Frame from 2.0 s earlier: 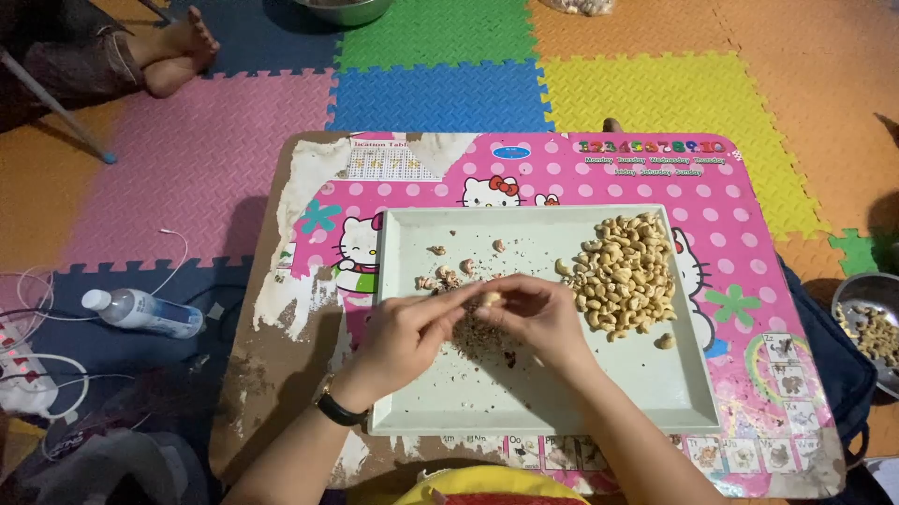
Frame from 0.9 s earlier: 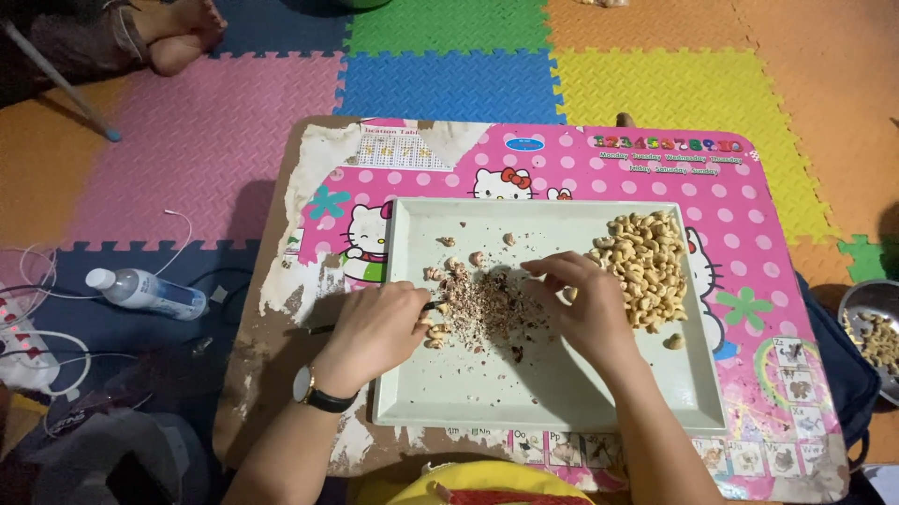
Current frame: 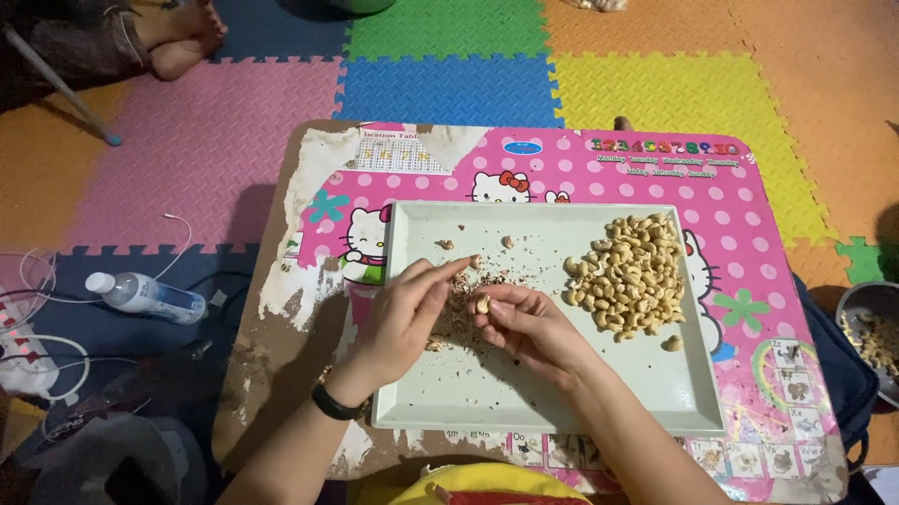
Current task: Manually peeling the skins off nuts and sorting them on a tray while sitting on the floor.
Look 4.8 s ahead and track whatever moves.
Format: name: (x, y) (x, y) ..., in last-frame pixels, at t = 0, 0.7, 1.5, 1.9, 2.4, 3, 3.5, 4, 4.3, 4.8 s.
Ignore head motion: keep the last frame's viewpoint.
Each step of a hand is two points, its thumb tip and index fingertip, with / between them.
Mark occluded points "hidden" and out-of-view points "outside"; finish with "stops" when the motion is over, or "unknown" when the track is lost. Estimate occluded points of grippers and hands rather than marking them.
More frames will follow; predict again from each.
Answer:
small black-handled knife: hidden (362, 336) hidden hidden hidden hidden hidden hidden (361, 267) (365, 265)
cashew nut: (483, 304) (488, 299) (487, 299) (485, 302) (484, 299) (485, 296) (488, 296) (486, 294) (537, 261) (536, 260)
left hand: (445, 276)/(467, 263) (468, 301)/(494, 277) (470, 307)/(492, 277) (466, 305)/(491, 281) (466, 303)/(489, 285) (467, 306)/(490, 280) (464, 305)/(492, 281) (467, 297)/(489, 281) (447, 259)/(480, 239) (478, 257)/(476, 252)
right hand: (494, 306)/(480, 295) (504, 299)/(490, 295) (504, 300)/(494, 299) (502, 302)/(494, 303) (495, 301)/(488, 295) (485, 312)/(491, 295) (480, 313)/(493, 297) (482, 312)/(495, 298) (535, 272)/(550, 262) (535, 273)/(545, 255)

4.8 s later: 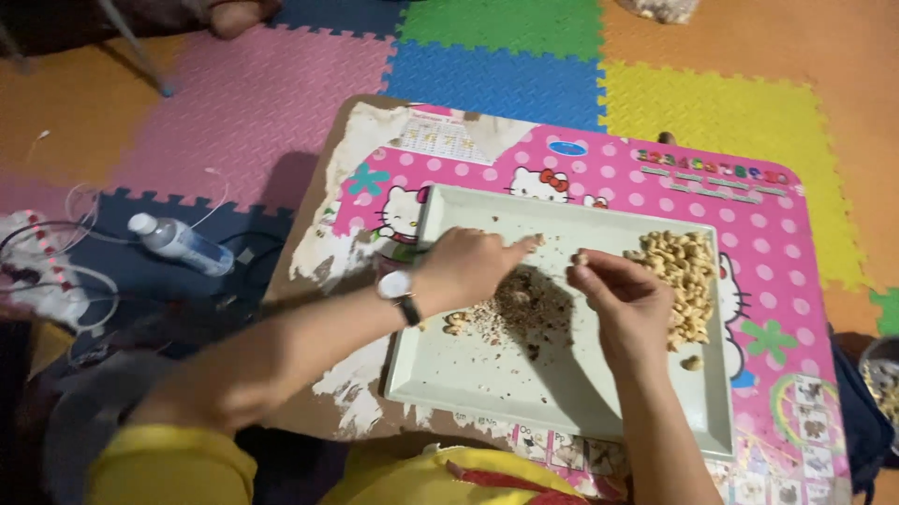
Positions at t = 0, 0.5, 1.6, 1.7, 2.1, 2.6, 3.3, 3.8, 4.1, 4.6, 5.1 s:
small black-handled knife: (405, 240) (518, 286) hidden hidden hidden hidden hidden hidden hidden hidden hidden
cashew nut: (577, 258) (532, 282) (526, 290) (528, 290) (529, 289) (525, 292) (524, 291) (526, 285) (526, 287) (524, 291) (523, 294)
left hand: (519, 248)/(515, 243) (511, 292)/(539, 263) (508, 289)/(536, 273) (511, 292)/(540, 273) (499, 291)/(533, 276) (506, 295)/(532, 282) (500, 292)/(536, 277) (513, 298)/(542, 269) (505, 293)/(535, 274) (514, 300)/(544, 270) (514, 297)/(546, 269)
right hand: (575, 271)/(588, 255) (525, 299)/(540, 281) (524, 307)/(536, 289) (523, 307)/(535, 289) (523, 306)/(534, 290) (523, 309)/(533, 291) (520, 309)/(528, 291) (528, 300)/(525, 288) (533, 296)/(525, 288) stops

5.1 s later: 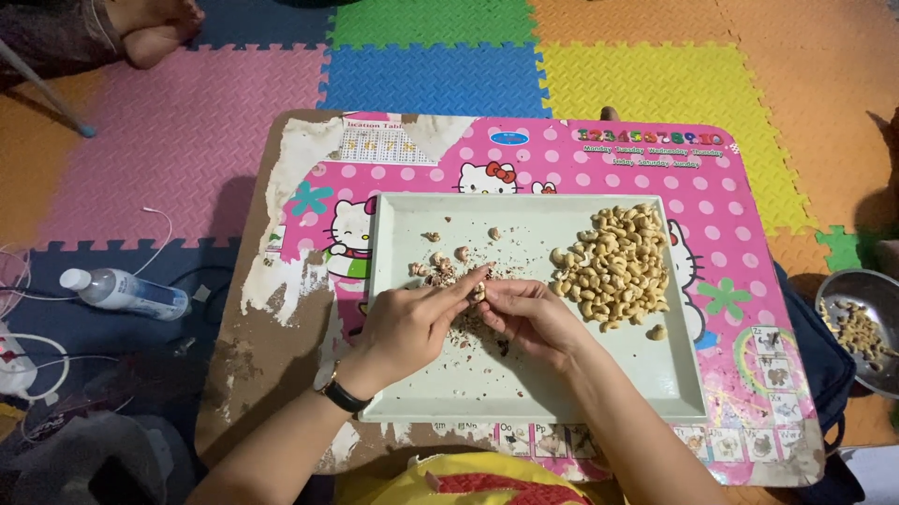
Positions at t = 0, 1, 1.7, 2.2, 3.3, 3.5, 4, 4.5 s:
small black-handled knife: hidden hidden hidden (442, 292) (409, 276) (394, 278) (415, 295) hidden
cashew nut: hidden hidden hidden hidden hidden hidden (446, 302) (472, 300)
left hand: (462, 298)/(490, 266) (455, 294)/(484, 269) (449, 293)/(478, 271) (455, 293)/(458, 284) (424, 277)/(430, 270) (412, 289)/(398, 291) (438, 307)/(448, 299) (440, 271)/(455, 272)
right hand: (493, 294)/(480, 289) (489, 295)/(479, 290) (487, 297)/(479, 290) (485, 302)/(478, 274) (578, 255)/(573, 236) (586, 263)/(589, 251) (479, 308)/(470, 292) (485, 302)/(476, 289)

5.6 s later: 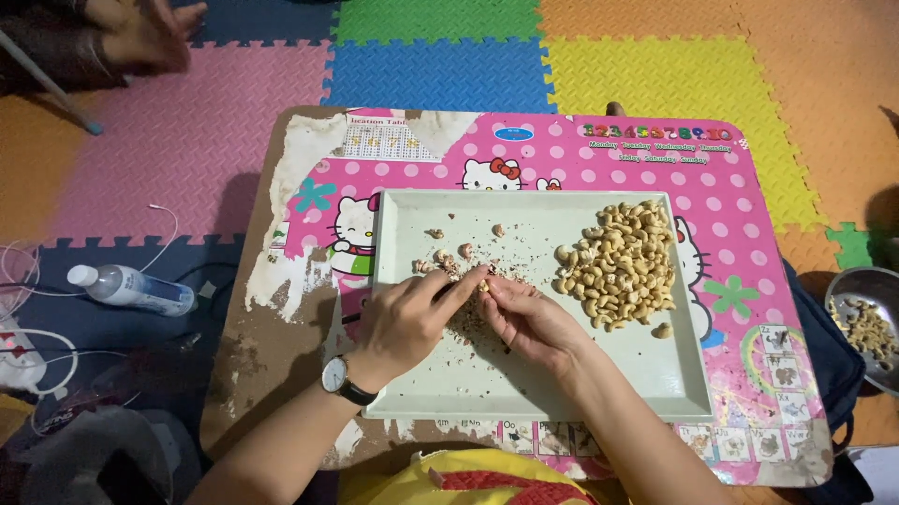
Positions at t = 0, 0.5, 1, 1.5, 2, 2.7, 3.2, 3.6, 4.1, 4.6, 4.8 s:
left hand: (452, 285)/(485, 265) (451, 289)/(486, 269) (460, 292)/(490, 273) (444, 286)/(488, 269) (459, 294)/(485, 266) (462, 303)/(491, 269) stops

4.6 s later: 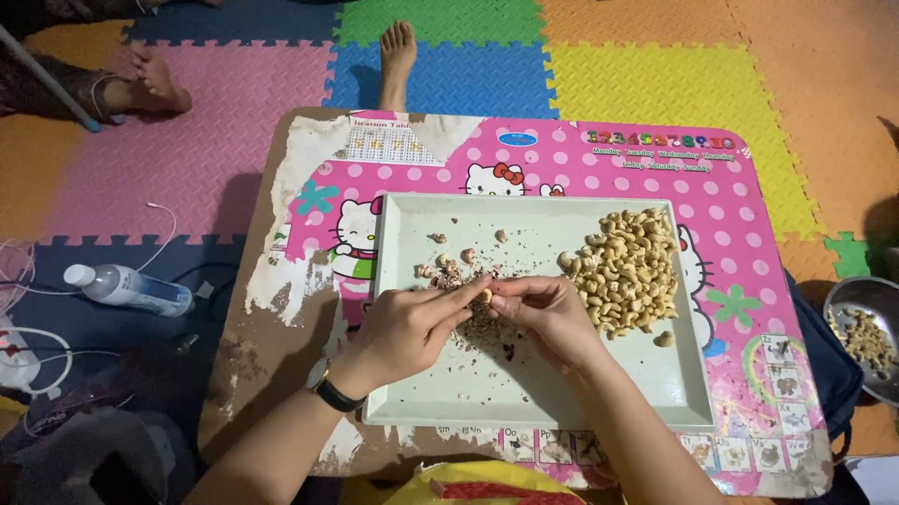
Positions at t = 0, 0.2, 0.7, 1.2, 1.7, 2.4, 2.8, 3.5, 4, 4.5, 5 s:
small black-handled knife: hidden hidden hidden hidden hidden (389, 277) (398, 292) (428, 290) hidden hidden hidden
cashew nut: (486, 296) (484, 297) (490, 299) (491, 299) (487, 292) (575, 260) hidden hidden hidden hidden hidden
left hand: (464, 308)/(493, 276) (462, 307)/(492, 276) (457, 299)/(494, 276) (469, 309)/(501, 280) (457, 298)/(489, 273) (393, 301)/(394, 302) (407, 311)/(401, 311) (465, 290)/(465, 264) (458, 297)/(481, 268) (447, 319)/(483, 276) (452, 319)/(483, 272)
right hand: (493, 301)/(493, 290) (492, 304)/(492, 293) (502, 297)/(493, 289) (502, 297)/(493, 286) (499, 293)/(488, 278) (565, 270)/(564, 246) (579, 273)/(579, 255) (478, 305)/(471, 283) (500, 292)/(480, 284) (492, 299)/(479, 287) (495, 307)/(483, 283)

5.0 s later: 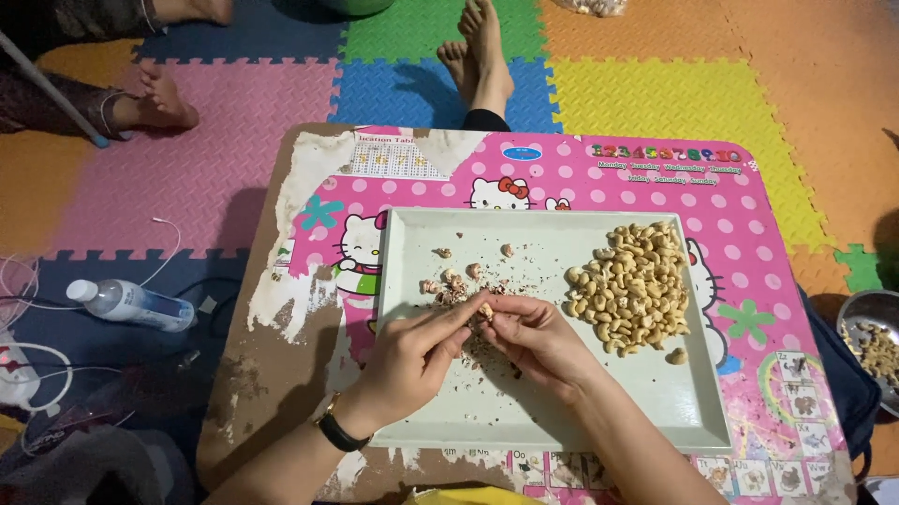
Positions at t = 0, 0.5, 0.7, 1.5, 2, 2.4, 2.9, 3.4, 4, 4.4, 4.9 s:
left hand: (457, 337)/(487, 290) (457, 336)/(489, 290) (458, 329)/(489, 289) (457, 335)/(490, 292) (453, 322)/(489, 292) (456, 318)/(488, 295) (464, 325)/(491, 291) (469, 329)/(498, 298) (459, 320)/(490, 293) (463, 320)/(493, 292) (451, 319)/(490, 294)

